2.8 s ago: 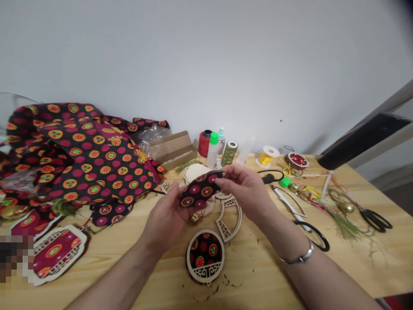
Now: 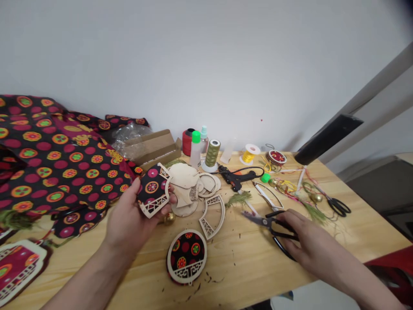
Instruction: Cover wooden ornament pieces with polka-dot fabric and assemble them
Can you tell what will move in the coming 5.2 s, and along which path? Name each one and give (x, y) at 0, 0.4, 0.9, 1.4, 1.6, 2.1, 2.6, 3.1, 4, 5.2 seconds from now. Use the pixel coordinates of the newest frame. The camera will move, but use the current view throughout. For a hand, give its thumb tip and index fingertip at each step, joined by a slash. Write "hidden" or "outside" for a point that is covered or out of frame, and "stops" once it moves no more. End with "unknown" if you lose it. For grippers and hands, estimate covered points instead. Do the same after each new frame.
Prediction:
fan-shaped wooden ornament with polka-dot fabric: (153, 189) (149, 191) (149, 191) (137, 186) (119, 183) (118, 184) (139, 189) (158, 193) (161, 196) (175, 202)
large black-handled scissors: (274, 226) (269, 230) (262, 235) (262, 235) (262, 235) (262, 235) (262, 235) (260, 233) (264, 196) (206, 211)
round wooden ornament with polka-dot fabric: (187, 256) (187, 256) (187, 256) (187, 256) (174, 260) (139, 267) stops
bare fan-shaped wooden lattice frame: (212, 216) (212, 216) (214, 212) (222, 241) (210, 245) (179, 245) stops
olive green tassel: (239, 199) (239, 199) (239, 199) (241, 213) (238, 221) (224, 232) stops
plain scalloped wooden plaque: (183, 176) (183, 176) (183, 176) (183, 176) (183, 176) (183, 176) (171, 172) stops
left hand: (143, 182)/(164, 177) (139, 181)/(162, 178) (139, 181)/(162, 178) (123, 179)/(148, 173) (95, 178)/(127, 166) (88, 181)/(119, 169) unknown
right hand: (286, 236)/(274, 226) (238, 225)/(234, 227) (222, 224)/(222, 229) (225, 267)/(228, 267) (207, 288)/(214, 278) (186, 214)/(199, 185) (177, 198)/(187, 175) (278, 240)/(261, 225) (259, 202)/(259, 183) (199, 214)/(210, 209)

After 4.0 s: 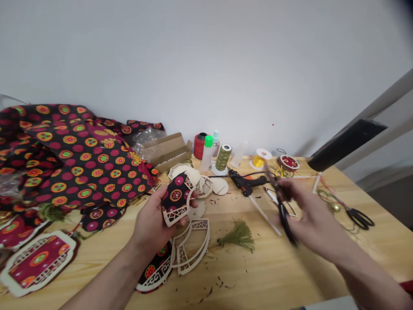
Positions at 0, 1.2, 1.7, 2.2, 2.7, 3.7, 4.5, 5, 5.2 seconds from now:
fan-shaped wooden ornament with polka-dot fabric: (177, 197) (190, 203) (193, 200) (193, 200) (192, 199) (183, 188) (172, 182) stops
large black-handled scissors: (280, 202) (219, 214) (221, 213) (220, 217) (221, 220) (231, 196) (222, 211) stops
left hand: (174, 185)/(187, 183) (182, 192)/(186, 178) (192, 196)/(187, 179) (192, 198)/(186, 178) (190, 198)/(185, 177) (174, 185)/(175, 170) (161, 177)/(171, 175) (164, 178)/(172, 176) (166, 178)/(174, 177)
right hand: (274, 208)/(273, 188) (212, 216)/(222, 212) (213, 216)/(225, 213) (209, 221)/(224, 222) (208, 219)/(226, 230) (219, 208)/(224, 204) (215, 218)/(225, 213) (214, 217)/(230, 217) (214, 217)/(230, 218)

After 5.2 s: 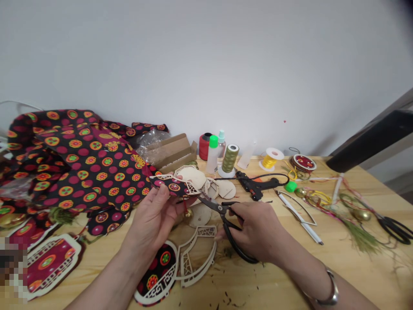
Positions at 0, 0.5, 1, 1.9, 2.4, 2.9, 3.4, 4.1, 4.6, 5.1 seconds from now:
fan-shaped wooden ornament with polka-dot fabric: (176, 187) (178, 188) (176, 189) (176, 195) (181, 198) (181, 202) (179, 201) stops
left hand: (167, 182)/(176, 180) (174, 186)/(180, 183) (174, 187)/(178, 183) (182, 192)/(184, 187) (190, 197)/(189, 184) (195, 200)/(188, 183) (193, 201)/(192, 191) (192, 199)/(190, 192) (190, 199)/(183, 196) (188, 198)/(182, 196)
right hand: (220, 225)/(238, 226) (223, 225)/(237, 229) (216, 227)/(238, 236) (218, 227)/(236, 224) (217, 224)/(233, 221) (226, 222)/(230, 223) (223, 223)/(230, 227) (219, 226)/(238, 230) (222, 221)/(236, 215) (223, 220)/(236, 214)

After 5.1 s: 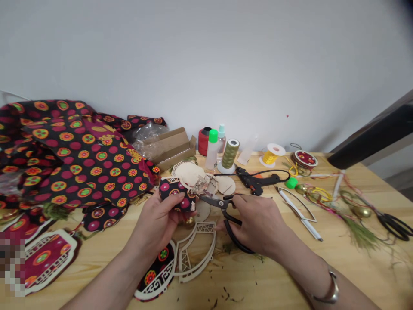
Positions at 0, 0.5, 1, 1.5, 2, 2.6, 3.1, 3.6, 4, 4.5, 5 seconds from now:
fan-shaped wooden ornament with polka-dot fabric: (177, 195) (179, 196) (180, 197) (180, 197) (180, 196) (182, 196) (183, 197) (185, 198) (183, 197) (181, 196) (189, 204)
large black-handled scissors: (230, 213) (230, 212) (232, 215) (232, 222) (237, 206) (233, 207) (234, 208) (235, 207) (234, 210) (230, 217) (237, 204)
left hand: (186, 194)/(180, 192) (191, 197)/(184, 192) (191, 199)/(185, 194) (195, 200)/(191, 191) (192, 198)/(188, 188) (191, 199)/(188, 190) (192, 199)/(190, 187) (195, 199)/(193, 190) (193, 199)/(191, 188) (191, 198)/(187, 190) (196, 204)/(194, 195)
right hand: (222, 216)/(235, 210) (225, 216)/(237, 211) (233, 214)/(237, 214) (222, 219)/(237, 228) (229, 207)/(244, 207) (226, 211)/(237, 205) (229, 214)/(241, 207) (232, 211)/(241, 203) (229, 212)/(238, 207) (221, 219)/(238, 218) (228, 208)/(236, 207)

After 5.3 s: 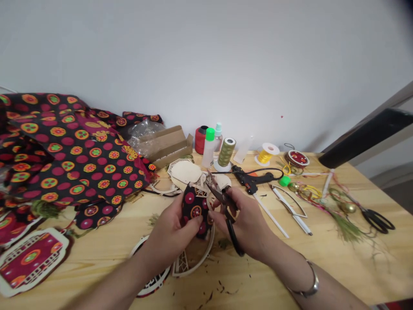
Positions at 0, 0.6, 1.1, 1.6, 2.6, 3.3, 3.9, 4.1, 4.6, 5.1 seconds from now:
fan-shaped wooden ornament with polka-dot fabric: (196, 211) (200, 218) (197, 207) (170, 188) (186, 203) stops
large black-handled scissors: (226, 208) (217, 219) (237, 208) (244, 199) (268, 171) (226, 202) stops
left hand: (207, 213)/(206, 197) (203, 221)/(210, 210) (200, 215)/(206, 202) (180, 188)/(180, 180) (191, 198)/(195, 187) (195, 197)/(198, 182) stops
right hand: (214, 213)/(220, 207) (217, 223)/(216, 217) (224, 224)/(227, 215) (231, 218)/(237, 209) (254, 176)/(267, 177) (217, 205)/(231, 200) (223, 205)/(234, 202) (222, 205)/(234, 204) (219, 206)/(234, 209) (221, 203)/(234, 203)

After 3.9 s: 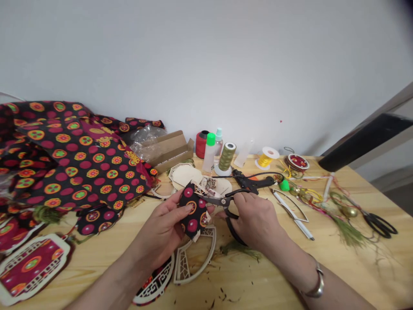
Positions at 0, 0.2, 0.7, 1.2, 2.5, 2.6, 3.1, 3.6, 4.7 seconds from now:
large black-handled scissors: (230, 208) (231, 209) (230, 210) (231, 207) (231, 207) (231, 208) (233, 215) (233, 210) (262, 201)
left hand: (197, 205)/(200, 188) (196, 205)/(200, 188) (197, 205)/(201, 187) (196, 205)/(200, 189) (196, 205)/(200, 189) (198, 207)/(202, 190) (200, 207)/(204, 191) (196, 205)/(201, 191) (204, 210)/(206, 199)
right hand: (224, 209)/(235, 207) (224, 210)/(235, 209) (221, 211)/(236, 214) (223, 208)/(236, 207) (221, 211)/(235, 204) (221, 210)/(235, 205) (220, 215)/(241, 221) (223, 211)/(239, 213) (213, 202)/(219, 206)

